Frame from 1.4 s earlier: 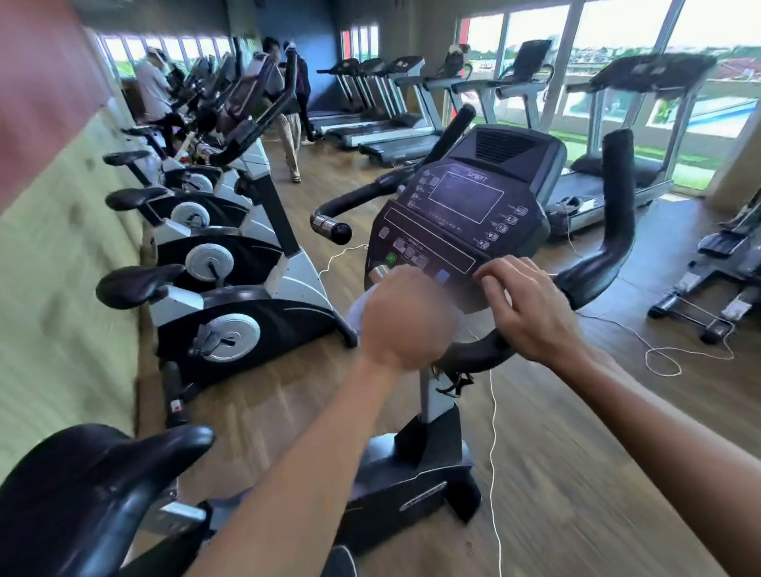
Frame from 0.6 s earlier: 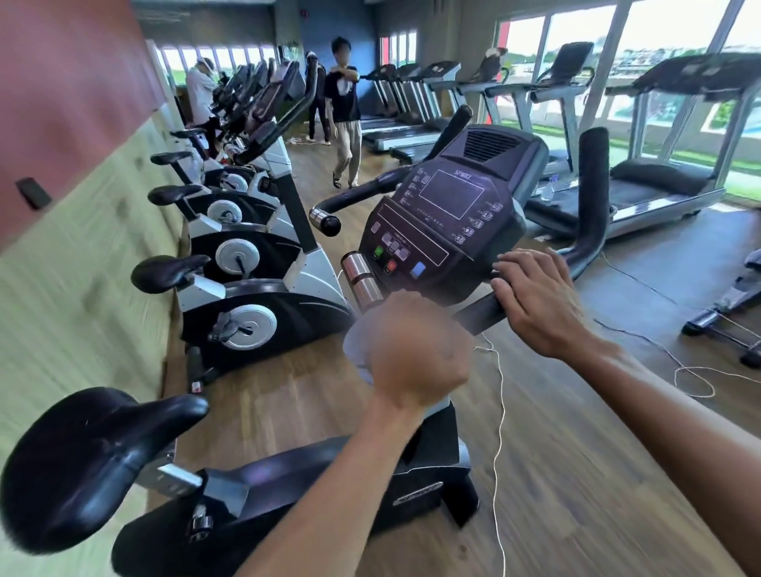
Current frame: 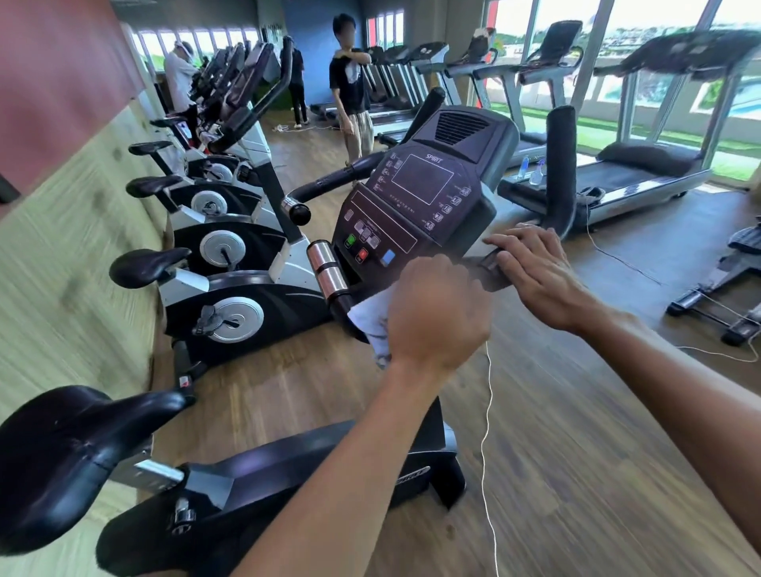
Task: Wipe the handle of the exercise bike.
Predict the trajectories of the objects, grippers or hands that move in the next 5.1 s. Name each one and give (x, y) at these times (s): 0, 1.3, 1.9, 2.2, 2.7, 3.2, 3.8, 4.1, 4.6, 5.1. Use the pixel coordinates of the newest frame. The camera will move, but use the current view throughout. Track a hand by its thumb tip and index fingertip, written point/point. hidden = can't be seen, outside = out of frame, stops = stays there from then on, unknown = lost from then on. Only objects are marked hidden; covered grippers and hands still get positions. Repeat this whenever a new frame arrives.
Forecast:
light blue cleaning cloth: (375, 319) (408, 287) (443, 266) (495, 230) (490, 235) (495, 235) (550, 226) (401, 297) (474, 285) (351, 312)
left hand: (465, 280)/(456, 295) (492, 283)/(463, 248) (532, 265)/(496, 230) (585, 226)/(538, 197) (567, 239)/(538, 184) (562, 234)/(542, 197) (542, 245)/(511, 229) (498, 284)/(457, 260) (483, 278)/(440, 270) (451, 294)/(416, 286)
right hand: (505, 251)/(486, 242) (524, 245)/(500, 233) (583, 257)/(574, 236) (623, 220)/(592, 219) (626, 194)/(589, 197) (615, 177)/(580, 198) (597, 172)/(572, 176) (504, 231)/(493, 220) (499, 236)/(480, 247) (490, 256)/(488, 252)

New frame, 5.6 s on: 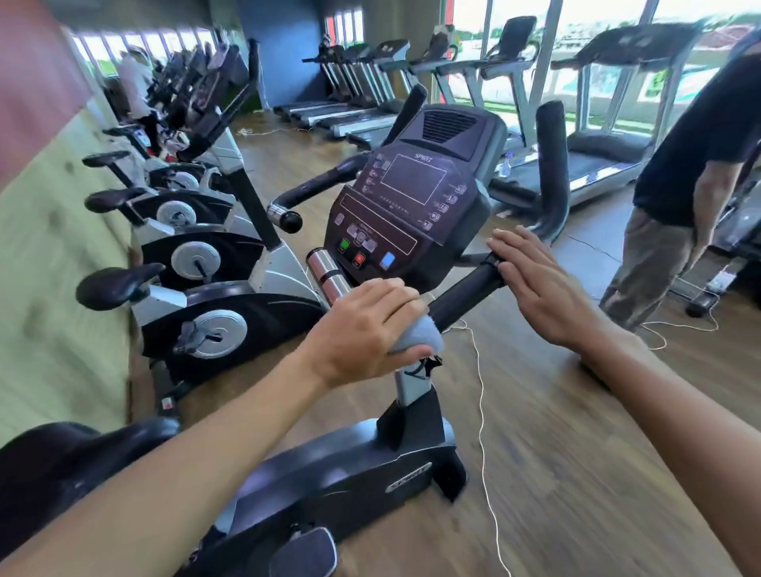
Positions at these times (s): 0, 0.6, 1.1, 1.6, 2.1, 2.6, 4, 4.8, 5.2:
light blue cleaning cloth: (419, 337) (344, 297) (389, 301) (439, 263) (491, 228) (481, 240) (505, 211) (575, 168) (535, 259)
left hand: (429, 331)/(413, 294) (429, 336)/(411, 294) (486, 296)/(449, 278) (541, 254)/(499, 221) (564, 198)/(533, 193) (561, 235)/(521, 214) (589, 178)/(552, 129) (572, 182)/(534, 160) (573, 237)/(517, 222)
right hand: (503, 259)/(490, 241) (486, 285)/(479, 259) (519, 295)/(527, 265) (551, 243)/(555, 224) (583, 192)/(571, 190) (607, 176)/(580, 198) (677, 95)/(588, 130) (670, 124)/(593, 174) (590, 145)/(560, 147)

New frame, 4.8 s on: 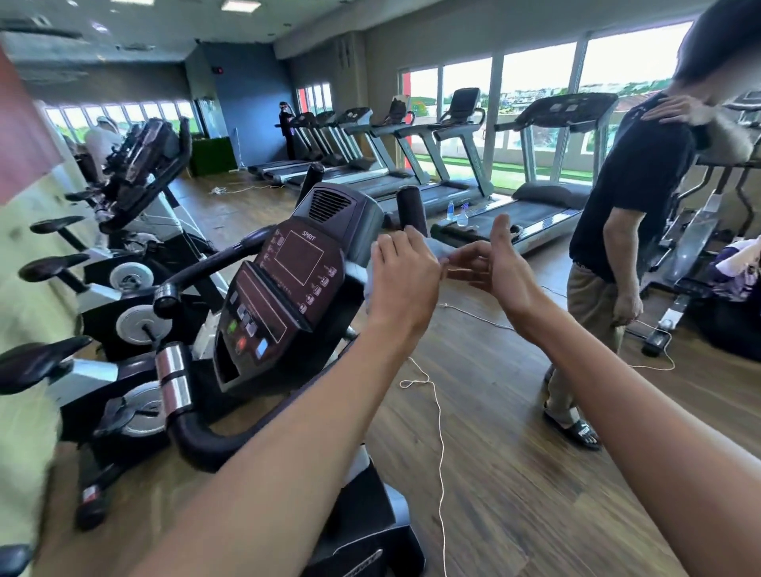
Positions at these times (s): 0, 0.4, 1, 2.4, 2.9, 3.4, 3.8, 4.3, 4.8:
light blue cleaning cloth: (435, 251) (384, 355) (388, 339) (276, 383) (345, 342) (510, 340) (539, 347) (521, 303) (463, 253)
left hand: (433, 265)/(397, 244) (411, 335)/(372, 312) (394, 331)/(352, 319) (382, 340)/(348, 329) (472, 315)/(440, 293) (511, 284)/(494, 318) (526, 298)/(519, 337) (519, 289)/(514, 301) (444, 242)/(447, 252)
right hand: (500, 214)/(445, 260) (425, 237)/(411, 233) (417, 261)/(415, 237) (413, 265)/(416, 238) (470, 246)/(423, 278) (540, 298)/(489, 310) (531, 328)/(523, 327) (525, 293)/(517, 293) (467, 237)/(464, 246)

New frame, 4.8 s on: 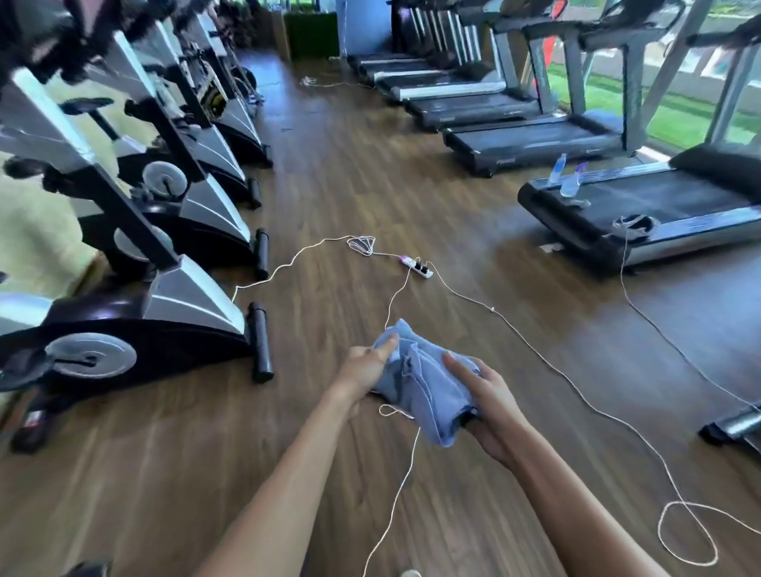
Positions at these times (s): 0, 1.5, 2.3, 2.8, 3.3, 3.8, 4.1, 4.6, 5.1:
light blue cleaning cloth: (424, 381) (147, 253) outside outside outside outside outside outside outside
left hand: (399, 336)/(399, 358) (135, 255)/(121, 267) outside outside outside outside outside outside outside
right hand: (438, 358)/(437, 362) (153, 239)/(146, 246) outside outside outside outside outside outside outside

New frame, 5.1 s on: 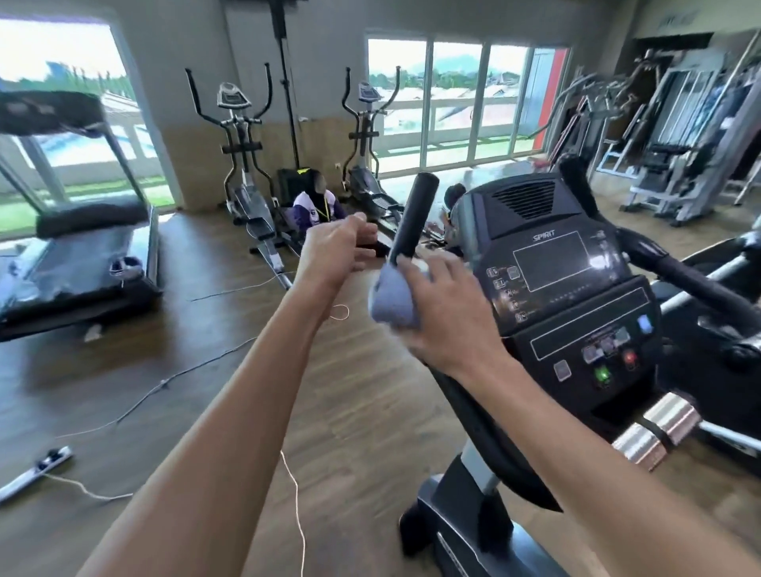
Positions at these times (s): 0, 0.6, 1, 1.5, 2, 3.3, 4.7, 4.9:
light blue cleaning cloth: (396, 295) (403, 273) (392, 292) (394, 272) (411, 204) (402, 193) (403, 195) (398, 227)
left hand: (357, 220)/(376, 237) (403, 221)/(403, 238) (403, 204)/(412, 226) (416, 179)/(415, 204) (395, 150)/(420, 198) (388, 138)/(425, 194) (386, 154)/(416, 184) (388, 159)/(422, 187)
right hand: (390, 321)/(407, 255) (387, 276)/(429, 257) (380, 302)/(395, 257) (380, 285)/(410, 241) (396, 222)/(438, 186) (386, 197)/(424, 165) (391, 202)/(433, 169) (384, 237)/(427, 205)

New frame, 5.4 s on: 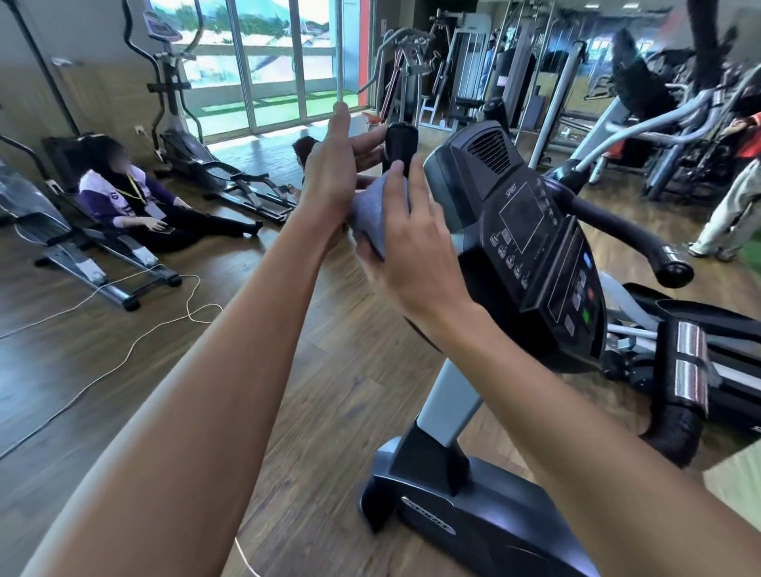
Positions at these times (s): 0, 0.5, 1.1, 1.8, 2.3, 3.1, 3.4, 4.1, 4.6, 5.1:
light blue cleaning cloth: (373, 211) (374, 244) (364, 256) (396, 283) (432, 320) (510, 382) (601, 436) (506, 371) (480, 375) (429, 311)
left hand: (343, 112)/(389, 142) (342, 95)/(390, 138) (349, 106)/(386, 155) (392, 119)/(400, 179) (391, 180)/(375, 141) (398, 247)/(396, 262) (439, 277)/(404, 288) (441, 284)/(385, 279) (450, 289)/(403, 289) (380, 250)/(407, 293)
right hand: (358, 237)/(396, 173) (364, 276)/(384, 198) (353, 275)/(351, 201) (388, 291)/(378, 254) (421, 319)/(411, 281) (498, 387)/(484, 346) (597, 452)/(556, 389) (511, 401)/(494, 336) (476, 392)/(467, 324) (431, 315)/(438, 284)

